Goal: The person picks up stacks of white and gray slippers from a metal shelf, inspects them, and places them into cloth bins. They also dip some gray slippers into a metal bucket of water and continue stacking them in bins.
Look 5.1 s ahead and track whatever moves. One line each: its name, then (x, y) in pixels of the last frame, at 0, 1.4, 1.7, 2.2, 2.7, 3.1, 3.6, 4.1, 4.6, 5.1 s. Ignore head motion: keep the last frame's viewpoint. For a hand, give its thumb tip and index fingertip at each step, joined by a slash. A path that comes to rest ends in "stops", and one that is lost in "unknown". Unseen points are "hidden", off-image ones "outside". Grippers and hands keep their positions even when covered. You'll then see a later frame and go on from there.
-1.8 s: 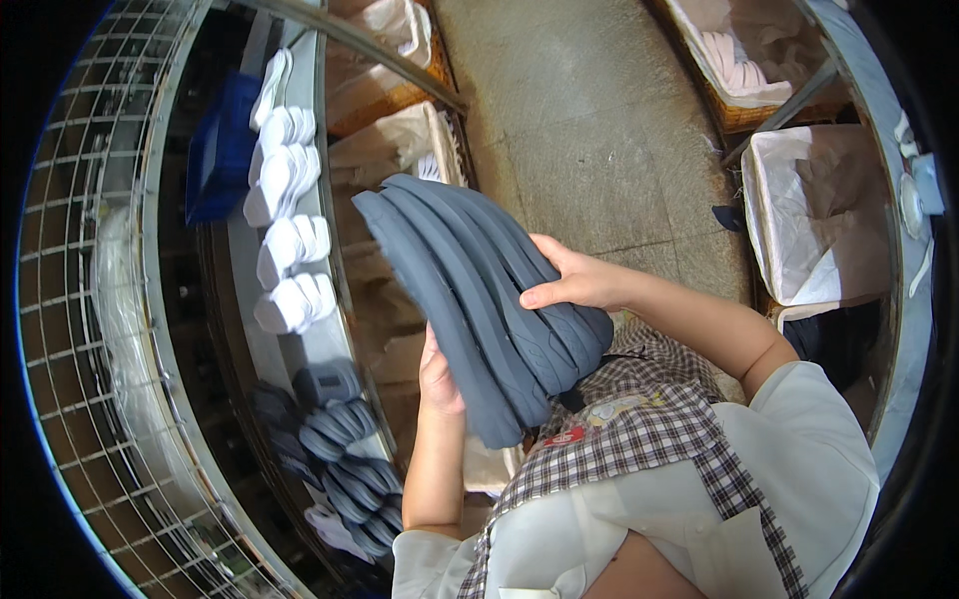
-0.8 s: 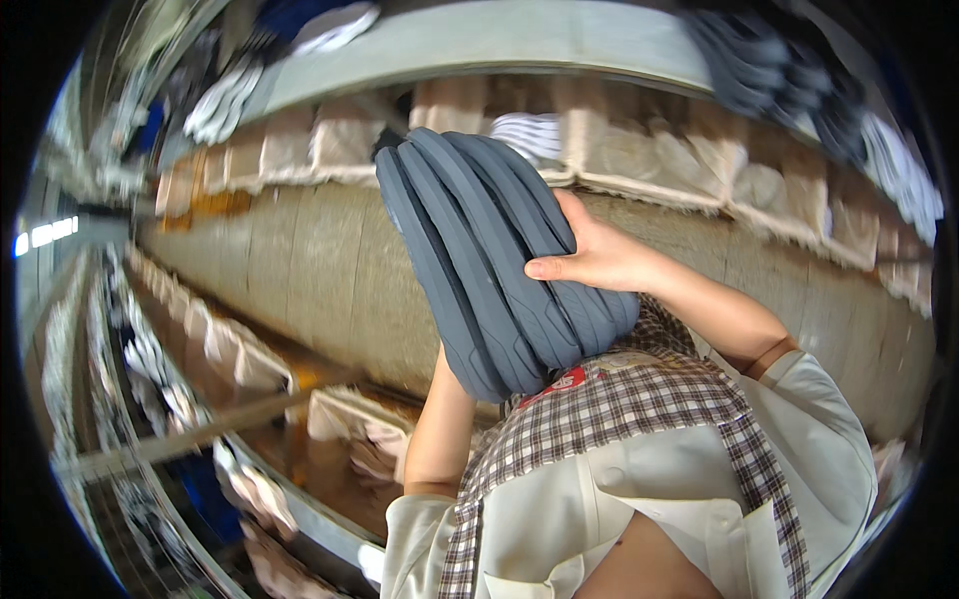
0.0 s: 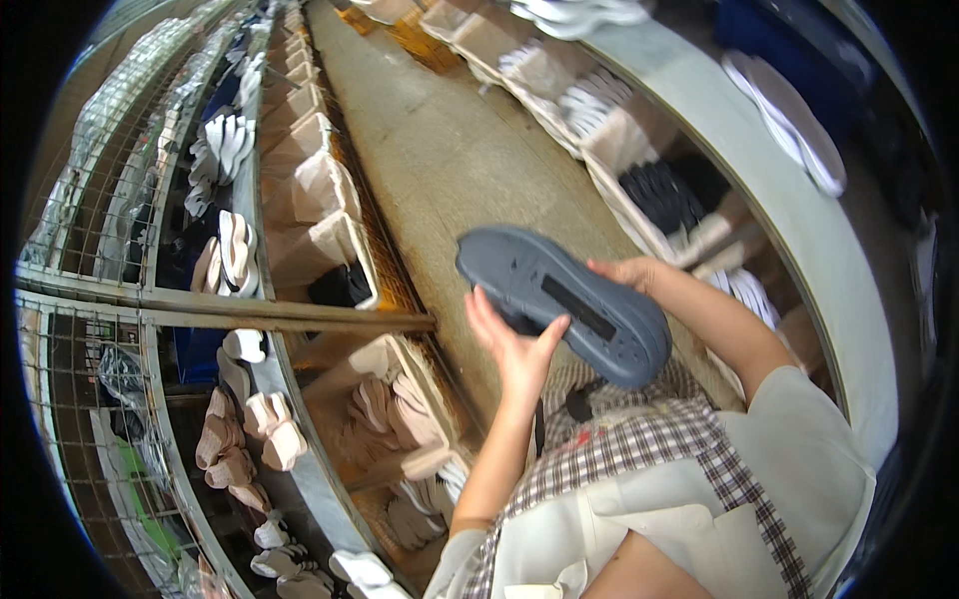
stack of gray slipper soles: (566, 304) (348, 73) (325, 52) (293, 41) (286, 23) (294, 0) outside outside outside outside
left hand: (566, 323)/(475, 291) (321, 95)/(323, 94) (302, 70)/(306, 72) (288, 48)/(295, 51) (283, 30)/(289, 32) (286, 8)/(285, 11) outside outside outside outside
right hand: (582, 267)/(566, 305) (336, 71)/(342, 84) (346, 14)/(347, 16) (334, 17)/(335, 19) (328, 11)/(328, 12) (339, 2)/(339, 3) outside (334, 1)/(334, 1) stops

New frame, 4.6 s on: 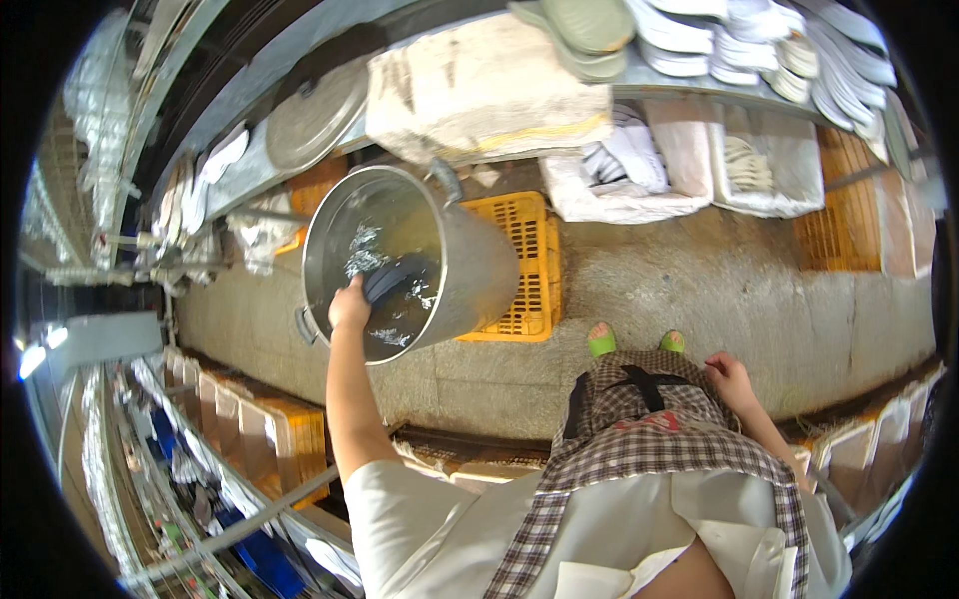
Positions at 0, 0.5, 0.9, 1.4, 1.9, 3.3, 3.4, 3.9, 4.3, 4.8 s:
stack of gray slipper soles: (390, 280) (318, 292) (297, 303) (419, 241) (906, 260) hidden hidden hidden hidden hidden
left hand: (360, 300)/(358, 278) (293, 363)/(270, 335) (281, 383)/(255, 360) (411, 329)/(411, 320) (882, 289)/(884, 301) unknown
right hand: (709, 368)/(709, 364) (700, 356)/(701, 351) (703, 378)/(704, 374) (751, 399)/(751, 392) (820, 420)/(818, 418) (931, 346)/(929, 347) (935, 340)/(933, 342) unknown

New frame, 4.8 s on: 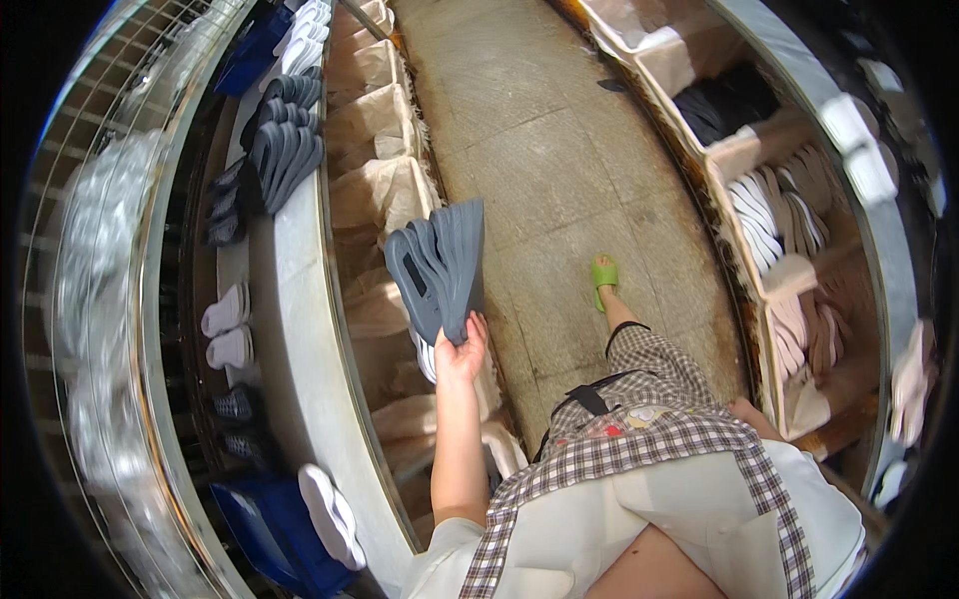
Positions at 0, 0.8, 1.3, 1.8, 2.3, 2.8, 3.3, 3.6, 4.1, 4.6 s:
stack of gray slipper soles: (439, 270) (362, 129) (387, 147) (404, 159) stops
pair of gray slipper soles: hidden (222, 179) (222, 179) (222, 179) (222, 179) (222, 179) (222, 179) (216, 184) (205, 193) (299, 26)
left hand: (447, 316)/(464, 311) (361, 147)/(351, 160) (390, 171)/(377, 161) (418, 181)/(402, 181) (425, 170)/(409, 166) (411, 122)/(403, 126) (211, 98)/(210, 106) (218, 214)/(223, 227) (199, 198)/(206, 195) (288, 27)/(290, 38)
right hand: (724, 408)/(725, 411) (600, 134)/(608, 136) (608, 102)/(609, 104) (558, 113)/(559, 115) (552, 117)/(552, 118) (516, 86)/(516, 87) (439, 63)/(439, 65) (429, 77)/(429, 79) (421, 84)/(423, 85) outside/(315, 12)

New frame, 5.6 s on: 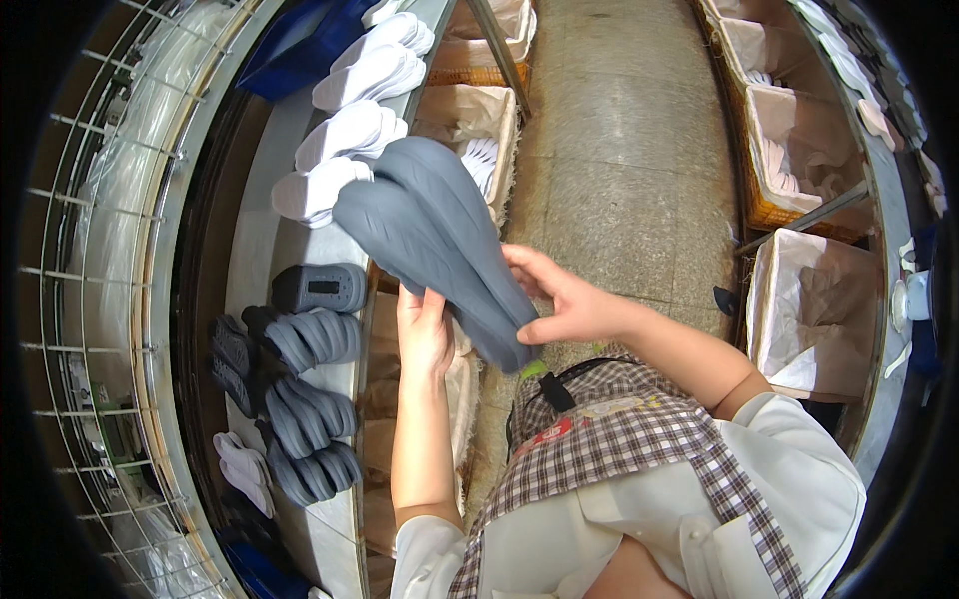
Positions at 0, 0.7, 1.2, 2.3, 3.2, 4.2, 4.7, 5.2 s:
pair of gray slipper soles: (437, 247) (440, 286) (464, 268) (285, 338) hidden hidden hidden hidden
stack of gray slipper soles: (312, 338) (312, 338) (312, 338) (313, 338) (420, 442) outside outside outside
left hand: (441, 279)/(433, 249) (448, 295)/(429, 273) (285, 377)/(309, 370) (268, 367)/(272, 341) (408, 455)/(415, 419) outside outside outside
right hand: (520, 335)/(489, 248) (495, 314)/(481, 268) (481, 249)/(463, 271) (252, 325)/(281, 331) (450, 457)/(441, 386) outside outside outside

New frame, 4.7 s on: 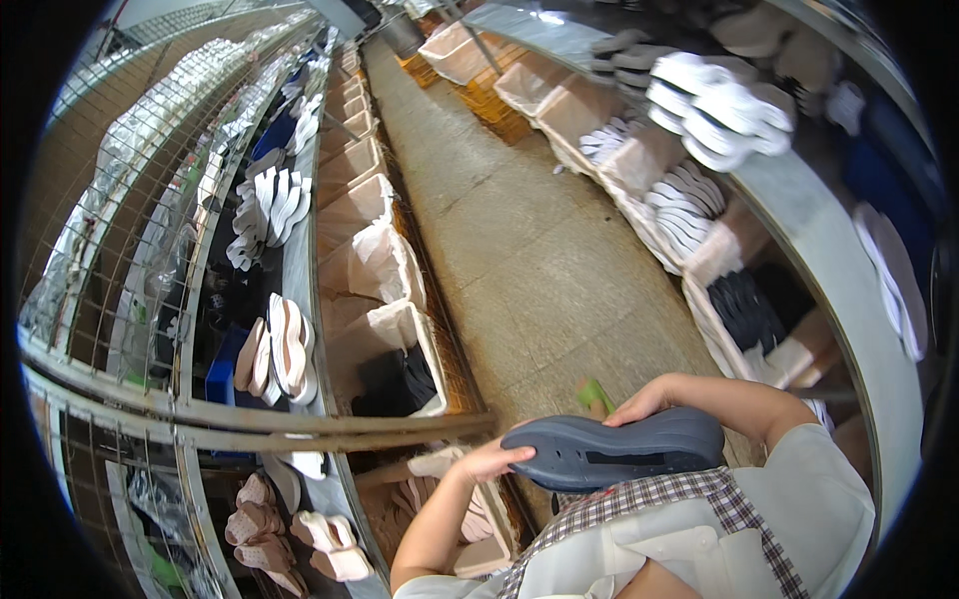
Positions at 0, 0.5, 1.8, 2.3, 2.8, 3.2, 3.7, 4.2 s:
stack of gray slipper soles: (614, 449) (483, 234) (345, 83) (343, 66) (365, 33) (383, 23) (398, 28) (402, 30)
left hand: (533, 452)/(545, 422) (425, 243)/(433, 237) (347, 93)/(356, 90) (343, 73)/(350, 73) (354, 39)/(353, 43) (373, 25)/(370, 27) (388, 30)/(385, 29) (392, 32)/(392, 29)
right hand: (603, 425)/(599, 439) (467, 210)/(468, 237) (414, 61)/(415, 65) (397, 55)/(399, 57) (404, 48)/(406, 49) (415, 33)/(417, 33) (397, 45)/(399, 45) (391, 49)/(393, 49)

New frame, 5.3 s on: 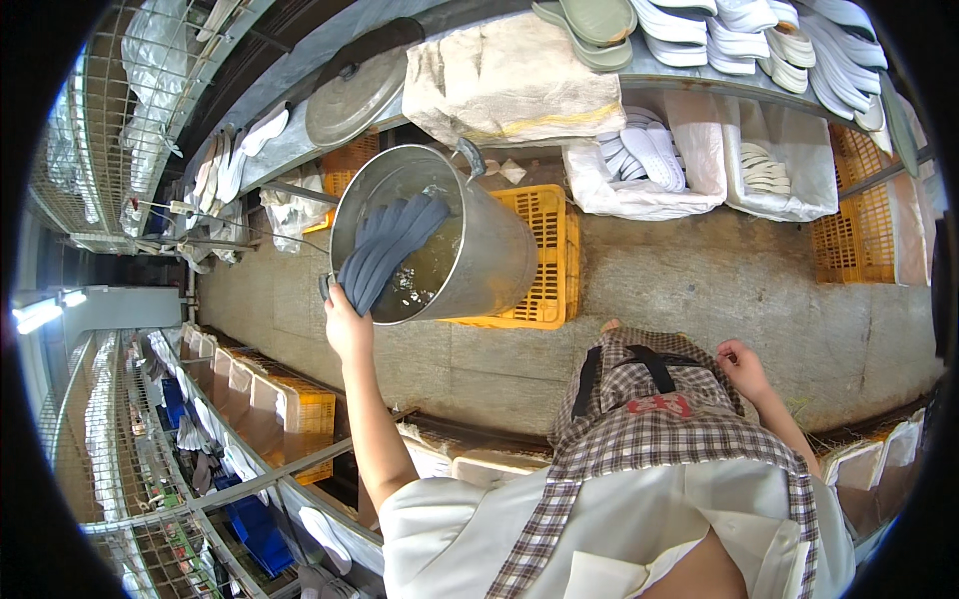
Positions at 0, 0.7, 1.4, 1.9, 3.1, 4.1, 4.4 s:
stack of gray slipper soles: (390, 247) (329, 259) (625, 127) (921, 230) hidden hidden hidden
left hand: (357, 306)/(335, 285) (313, 314)/(307, 315) (558, 211)/(586, 212) (897, 242)/(901, 253) unknown
right hand: (719, 361)/(721, 351) (719, 357)/(720, 349) (751, 396)/(752, 390) (838, 451)/(835, 450) (898, 438)/(894, 442) unknown

